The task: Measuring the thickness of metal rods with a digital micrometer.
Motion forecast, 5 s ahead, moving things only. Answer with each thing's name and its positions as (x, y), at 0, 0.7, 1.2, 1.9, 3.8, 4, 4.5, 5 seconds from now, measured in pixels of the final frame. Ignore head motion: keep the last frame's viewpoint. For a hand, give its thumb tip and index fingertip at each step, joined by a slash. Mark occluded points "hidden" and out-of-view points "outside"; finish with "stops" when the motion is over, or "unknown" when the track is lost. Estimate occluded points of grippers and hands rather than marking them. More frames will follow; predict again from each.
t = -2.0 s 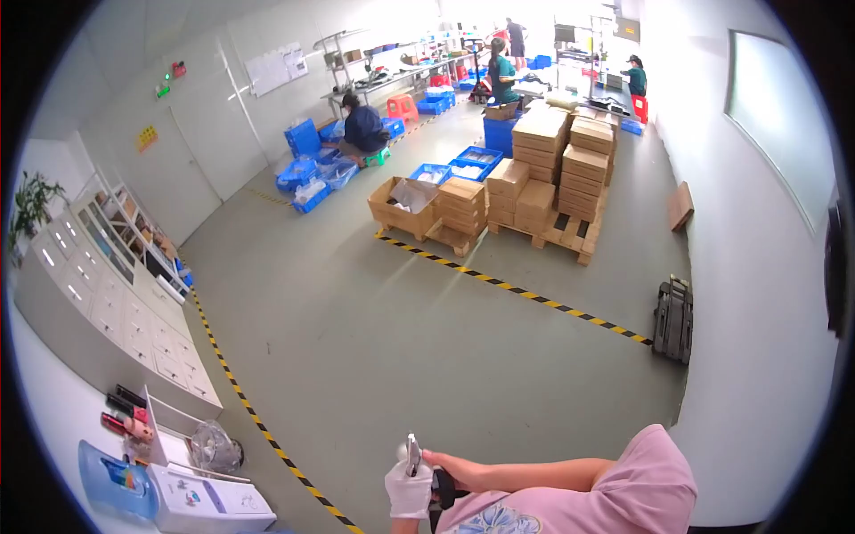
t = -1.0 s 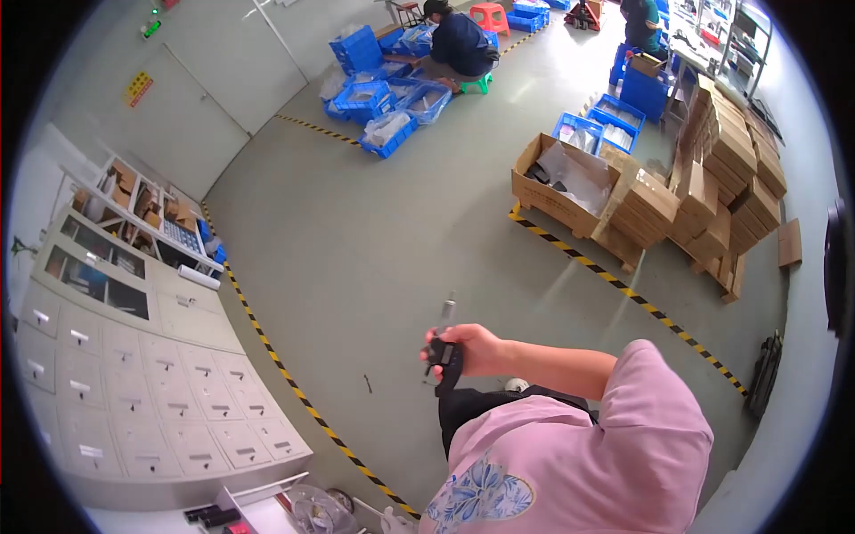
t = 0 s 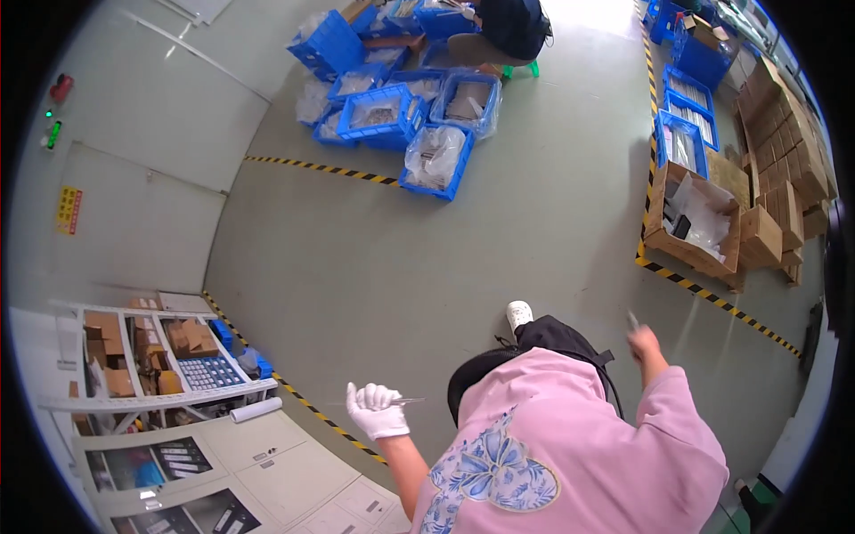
digital micrometer: (636, 328) (480, 226) (422, 186) (439, 144) (445, 142) (445, 144) (444, 144) (439, 147)
slim steel rod: (397, 402) (336, 196) (423, 151) hidden hidden hidden hidden hidden
left hand: (346, 386)/(363, 409) (327, 204)/(332, 201) (418, 154)/(422, 152) (423, 154)/(426, 152) (421, 168)/(413, 177) (421, 166)/(413, 176) (426, 165)/(415, 178) (424, 160)/(421, 171)
right hand: (628, 339)/(630, 342) (469, 228)/(474, 235) (419, 182)/(419, 186) (442, 135)/(442, 138) (445, 135)/(446, 136) (446, 136)/(447, 137) (445, 137)/(446, 138) (439, 140)/(441, 141)

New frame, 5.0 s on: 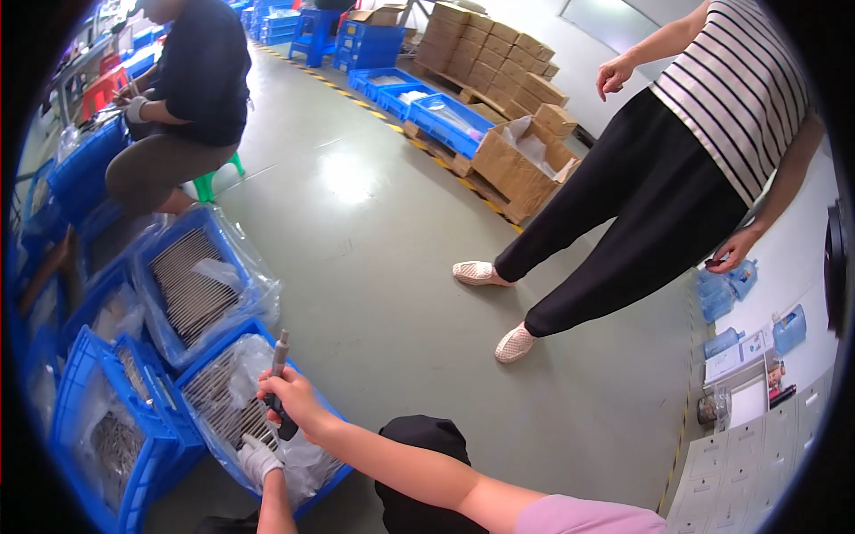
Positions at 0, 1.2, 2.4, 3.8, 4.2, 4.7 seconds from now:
digital micrometer: (278, 392) (270, 372) (249, 391) (234, 423) stops
slim steel rod: hidden (185, 442) (211, 445) (213, 469) (215, 468) (204, 469)
left hand: (244, 431)/(254, 448) (157, 417)/(186, 444) (206, 433)/(219, 437) (215, 458)/(216, 460) (221, 457)/(217, 462) (211, 463)/(207, 462)
right hand: (263, 381)/(261, 379) (262, 330)/(252, 359) (243, 341)/(224, 384) (226, 361)/(209, 417) (221, 365)/(207, 421) (219, 366)/(207, 419)

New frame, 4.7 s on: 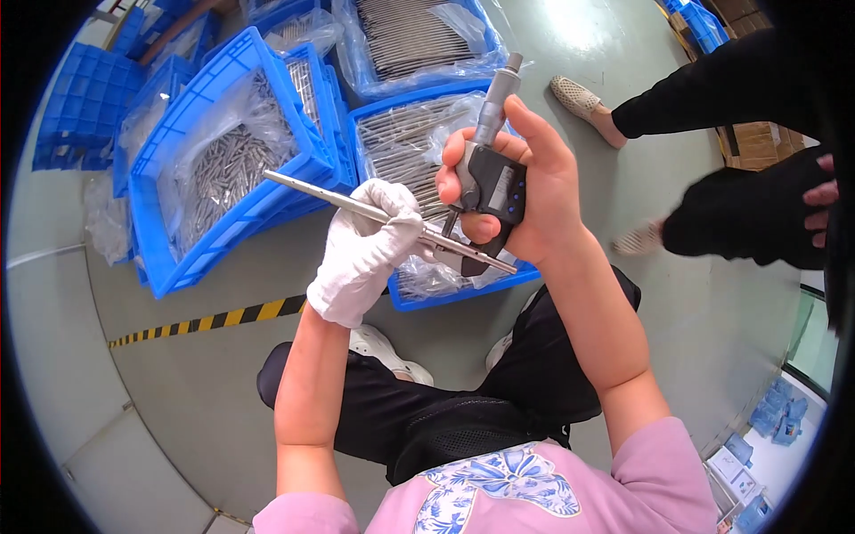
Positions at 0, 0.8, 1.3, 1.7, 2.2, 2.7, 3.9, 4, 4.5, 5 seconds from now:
digital micrometer: (490, 175) (484, 170) (481, 168) (480, 169) (481, 169) (481, 172) (478, 167) (477, 167) stops
slim steel rod: (391, 222) (375, 215) (374, 211) (365, 212) (366, 211) (363, 210) (349, 209) stops
left hand: (413, 216)/(400, 213) (397, 209)/(389, 210) (392, 206)/(389, 207) (383, 202)/(380, 203) (384, 203)/(373, 209) (381, 200)/(373, 208) (374, 200)/(362, 205) (373, 199)/(361, 205) (371, 204)/(359, 204) (383, 210)/(360, 209)
right hand: (521, 96)/(457, 154) (509, 100)/(445, 153) (508, 94)/(447, 156) (507, 97)/(444, 148) (506, 95)/(443, 156) (507, 95)/(444, 153) (505, 94)/(440, 147) (505, 91)/(441, 147) (493, 91)/(435, 156) (494, 92)/(433, 149)

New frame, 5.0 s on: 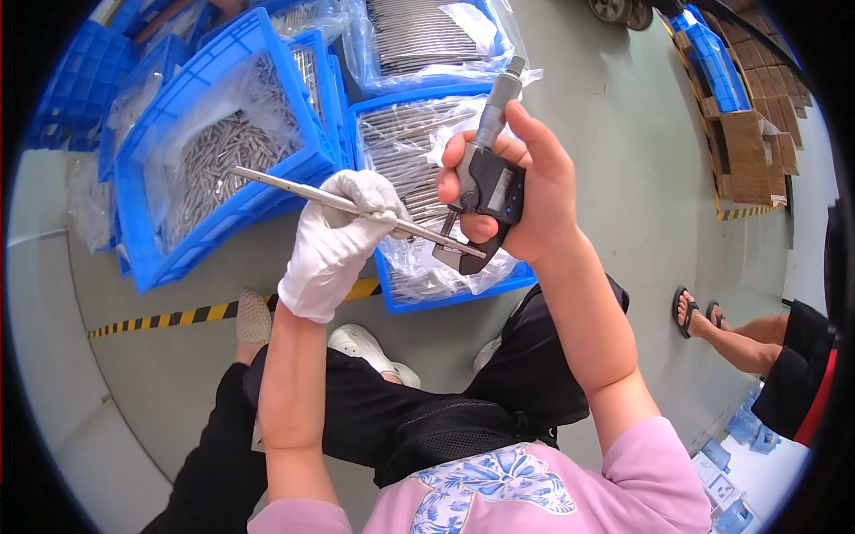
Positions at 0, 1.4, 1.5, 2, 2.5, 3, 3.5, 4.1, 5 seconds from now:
digital micrometer: (490, 176) (494, 178) (492, 177) (477, 163) (500, 167) (634, 466) hidden hidden hidden
slim steel rod: (361, 211) (361, 209) (360, 209) (355, 194) (401, 195) (506, 531) hidden hidden hidden
left hand: (395, 215)/(371, 213) (383, 213)/(375, 203) (383, 211)/(373, 204) (389, 196)/(377, 188) (390, 177)/(403, 190) outside/(466, 533) unknown
right hand: (520, 102)/(453, 155) (522, 103)/(455, 164) (520, 102)/(453, 164) (517, 94)/(444, 137) (517, 112)/(470, 166) (662, 429)/(605, 455) unknown

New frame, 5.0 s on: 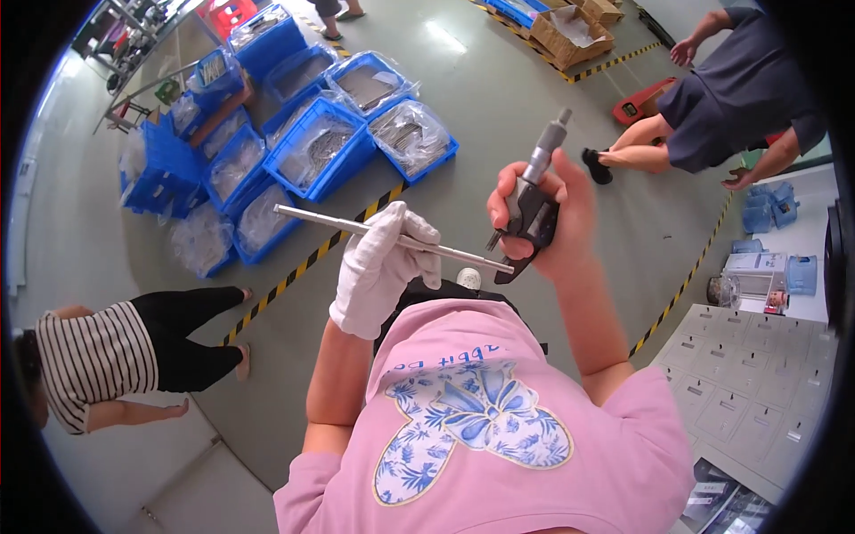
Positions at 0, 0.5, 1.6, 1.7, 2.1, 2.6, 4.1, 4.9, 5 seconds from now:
digital micrometer: (530, 206) (502, 174) (503, 175) (509, 177) (509, 187) (515, 204) (482, 3) outside outside
slim steel rod: (394, 239) (387, 241) (397, 241) (400, 238) (404, 250) (396, 256) (418, 26) outside outside
left hand: (385, 209)/(424, 236) (375, 208)/(423, 230) (388, 208)/(429, 233) (393, 207)/(433, 232) (390, 219)/(430, 240) (391, 230)/(422, 245) (398, 17)/(398, 18) outside outside
right hand: (559, 153)/(505, 187) (512, 100)/(465, 167) (512, 109)/(474, 175) (512, 112)/(478, 180) (513, 121)/(476, 194) (531, 140)/(488, 201) (482, 13)/(468, 16) outside outside

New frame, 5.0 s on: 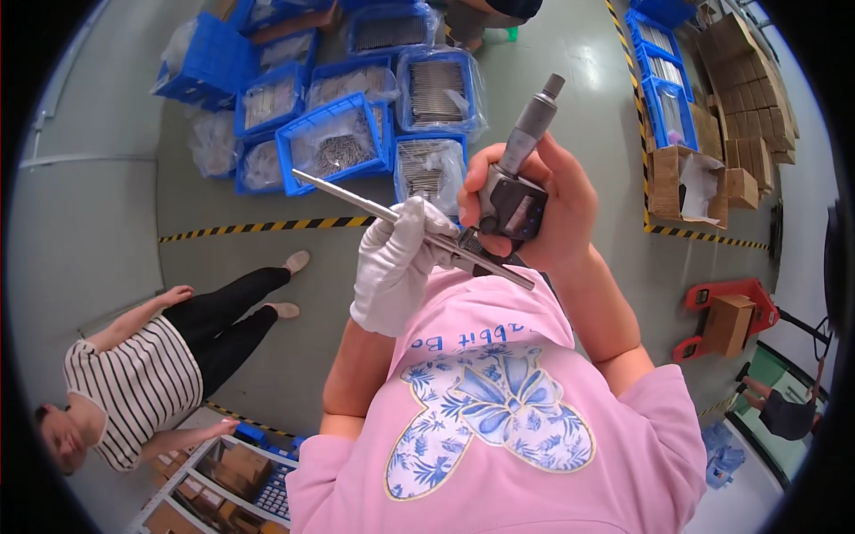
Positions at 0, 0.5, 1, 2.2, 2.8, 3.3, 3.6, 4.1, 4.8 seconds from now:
digital micrometer: (512, 195) (521, 217) (512, 194) (521, 191) (523, 193) (530, 194) (530, 194) (539, 198) (537, 199)
slim steel rod: (415, 227) (432, 253) (418, 231) (413, 224) (412, 226) (409, 225) stops
left hand: (402, 207)/(434, 225) (416, 231)/(447, 246) (399, 207)/(431, 221) (387, 196)/(415, 212) (384, 197)/(415, 213) (380, 198)/(409, 212) (378, 198)/(409, 211) (376, 198)/(404, 211) (371, 200)/(397, 208)
right hand: (554, 122)/(478, 182) (555, 147)/(483, 207) (546, 122)/(476, 181) (553, 123)/(484, 176) (553, 127)/(488, 182) (556, 129)/(495, 188) (556, 129)/(493, 188) (569, 133)/(503, 188) (566, 133)/(502, 191)

